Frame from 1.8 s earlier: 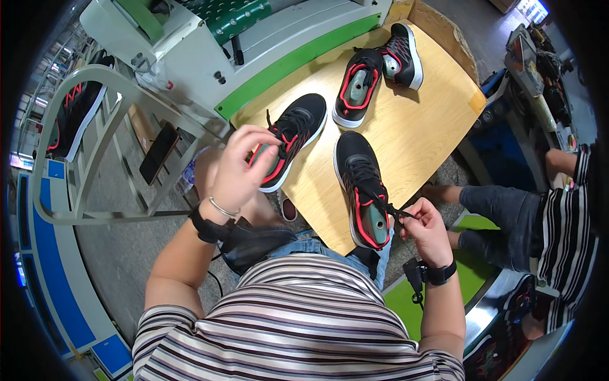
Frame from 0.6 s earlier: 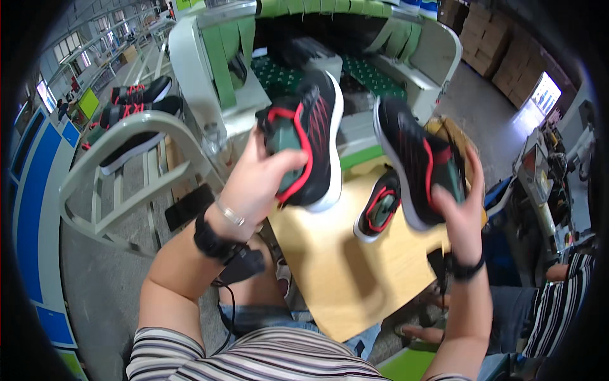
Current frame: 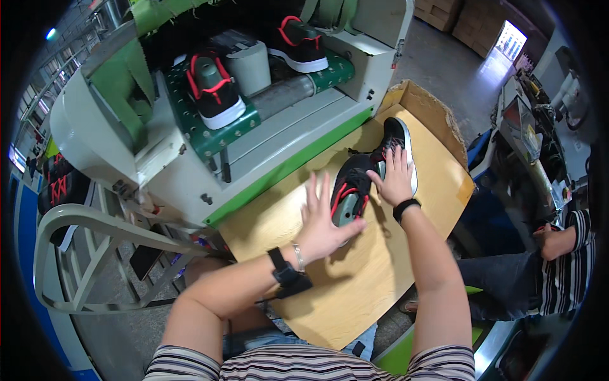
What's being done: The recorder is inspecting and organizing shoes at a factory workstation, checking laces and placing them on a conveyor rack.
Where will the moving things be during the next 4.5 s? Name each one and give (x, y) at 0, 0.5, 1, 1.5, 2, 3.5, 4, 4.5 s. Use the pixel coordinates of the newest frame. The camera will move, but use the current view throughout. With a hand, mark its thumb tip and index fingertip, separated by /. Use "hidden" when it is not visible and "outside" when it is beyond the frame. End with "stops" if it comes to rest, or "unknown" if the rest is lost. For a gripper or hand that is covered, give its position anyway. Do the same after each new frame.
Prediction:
black sneaker with red trim: (350, 195) (286, 234) (275, 282) (272, 285) (275, 285) (205, 81) (182, 90) (182, 90)
black sneaker with red trim: (397, 152) (398, 204) (316, 285) (309, 293) (307, 300) (294, 42) (262, 75) (262, 75)
black sneaker with red trim: hidden hidden (311, 180) (311, 180) (311, 180) (311, 180) (315, 172) (299, 281)
left hand: (354, 219)/(324, 171) (286, 258)/(266, 222) (273, 295)/(252, 258) (271, 298)/(285, 289) (267, 287)/(275, 281) (238, 77)/(190, 58) (312, 197)/(293, 165) (285, 301)/(294, 298)
right hand: (367, 167)/(392, 140) (397, 228)/(416, 200) (347, 296)/(350, 269) (336, 283)/(332, 277) (324, 287)/(330, 287) (329, 59)/(336, 26) (344, 322)/(354, 286) (342, 277)/(340, 253)

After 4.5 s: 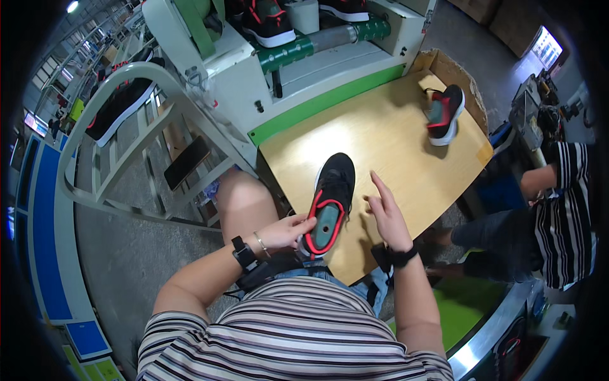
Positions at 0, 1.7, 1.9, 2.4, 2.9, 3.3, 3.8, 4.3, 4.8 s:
black sneaker with red trim: (329, 203) (336, 203) (395, 202) (417, 200) (387, 210) (384, 211) (384, 209) (386, 211) (419, 83)
black sneaker with red trim: (444, 114) (444, 114) (444, 114) (377, 119) (310, 188) (307, 192) (307, 190) (310, 189) (296, 88)
left hand: (314, 220)/(321, 222) (335, 219)/(335, 191) (374, 155)/(384, 132) (353, 152)/(360, 105) (294, 206)/(283, 170) (319, 161)/(316, 155) (295, 189)/(297, 187) (301, 207)/(279, 164) (289, 97)/(271, 58)
right hand: (371, 199)/(371, 177) (334, 233)/(366, 190) (402, 229)/(435, 196) (406, 223)/(433, 202) (383, 235)/(405, 203) (383, 232)/(404, 202) (383, 233)/(404, 205) (368, 257)/(411, 226) (446, 112)/(463, 96)

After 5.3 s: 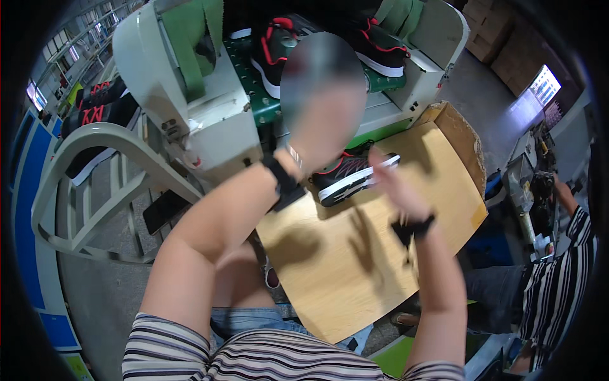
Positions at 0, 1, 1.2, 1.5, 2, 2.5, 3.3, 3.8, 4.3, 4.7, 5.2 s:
black sneaker with red trim: (354, 176) (376, 251) (350, 290) (350, 287) (347, 293) (347, 289) stops
black sneaker with red trim: hidden hidden (426, 212) (426, 212) (426, 212) (426, 212) (426, 212) (410, 236) (380, 306) (379, 311) (389, 305)
left hand: (357, 123)/(360, 94) (311, 249)/(298, 212) (307, 244)/(302, 211) (305, 239)/(301, 208) unknown
right hand: (373, 183)/(372, 155) (374, 271)/(392, 245) (354, 310)/(377, 285) (378, 267)/(368, 252) (358, 310)/(360, 304) (363, 293)/(373, 288) (396, 286)/(391, 274) (409, 251)/(424, 242) (392, 281)/(394, 259) (405, 315)/(405, 306) (407, 302)/(411, 295)

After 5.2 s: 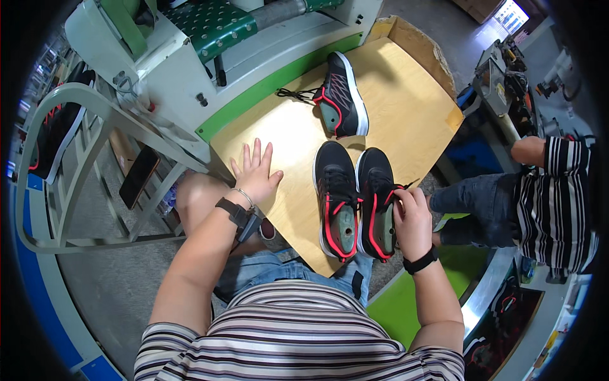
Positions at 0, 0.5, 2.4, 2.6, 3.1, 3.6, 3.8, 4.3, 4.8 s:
black sneaker with red trim: (377, 202) (377, 198) (373, 197) (374, 197) (373, 198) outside outside outside hidden
black sneaker with red trim: (342, 95) (339, 96) (257, 176) (259, 176) (255, 165) (236, 24) (210, 6) (198, 9) (198, 9)
black sneaker with red trim: hidden hidden (360, 62) (360, 62) (360, 62) (360, 62) (360, 62) (364, 67) (382, 190)
left hand: (280, 175)/(268, 145) (333, 109)/(330, 119) (259, 188)/(257, 177) (254, 164)/(251, 157) (273, 197)/(237, 160) (234, 27)/(196, 0) outside (292, 167)/(272, 136) (288, 158)/(267, 130)
right hand: (397, 204)/(398, 195) (384, 222)/(395, 209) (377, 224)/(387, 208) (377, 223)/(388, 207) (370, 235)/(396, 213) outside outside (356, 81)/(382, 70) (382, 212)/(410, 191)

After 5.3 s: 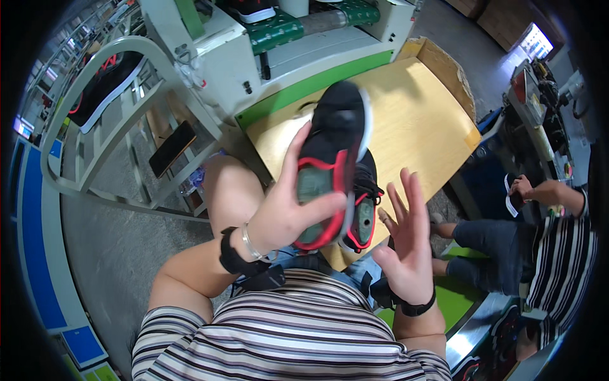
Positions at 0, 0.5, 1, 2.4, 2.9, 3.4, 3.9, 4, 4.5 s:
black sneaker with red trim: (362, 205) (365, 193) (365, 193) outside outside outside hidden hidden hidden
black sneaker with red trim: (331, 162) (320, 182) (321, 176) outside outside stops
black sneaker with red trim: hidden (354, 110) (354, 110) (354, 110) (352, 116) (377, 191) (376, 201) stops
left hand: (331, 193)/(302, 129) (337, 159)/(322, 148) (320, 183)/(315, 179) outside (345, 101)/(336, 67) (359, 228)/(357, 190) (359, 254)/(360, 217) (361, 253)/(361, 220) (383, 137)/(367, 101)
right hand: (375, 238)/(414, 176) (359, 223)/(392, 190) (360, 224)/(391, 192) outside (379, 156)/(373, 126) (393, 180)/(394, 165) (376, 225)/(377, 216) (379, 224)/(381, 215) (368, 232)/(384, 208)

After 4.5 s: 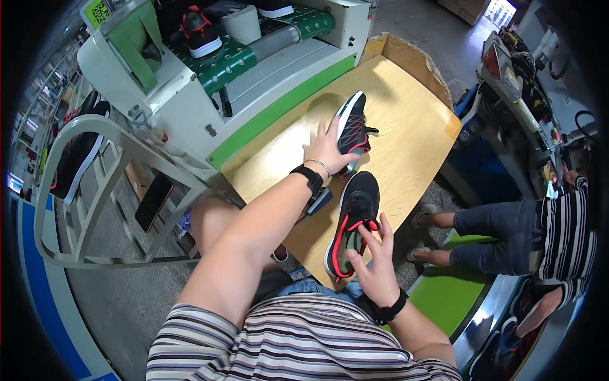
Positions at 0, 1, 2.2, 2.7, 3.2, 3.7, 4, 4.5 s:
black sneaker with red trim: (353, 224) (352, 226) (353, 221) (363, 221) (407, 186) (406, 186) (404, 188) (404, 197)
black sneaker with red trim: (350, 131) (287, 190) (286, 187) (285, 186) (371, 199) (366, 201) stops
black sneaker with red trim: hidden hidden (359, 94) (359, 94) (359, 94) (350, 98) (310, 187) (308, 208)
left hand: (353, 153)/(331, 119) (287, 149)/(285, 145) (276, 182)/(277, 176) (297, 203)/(269, 168) (384, 206)/(364, 168) (337, 126)/(326, 94) (291, 244)/(307, 226) (293, 180)/(306, 170)
right hand: (352, 254)/(363, 228) (334, 259)/(350, 218) (334, 259)/(348, 220) (365, 257)/(396, 218) (399, 213)/(428, 185) stops

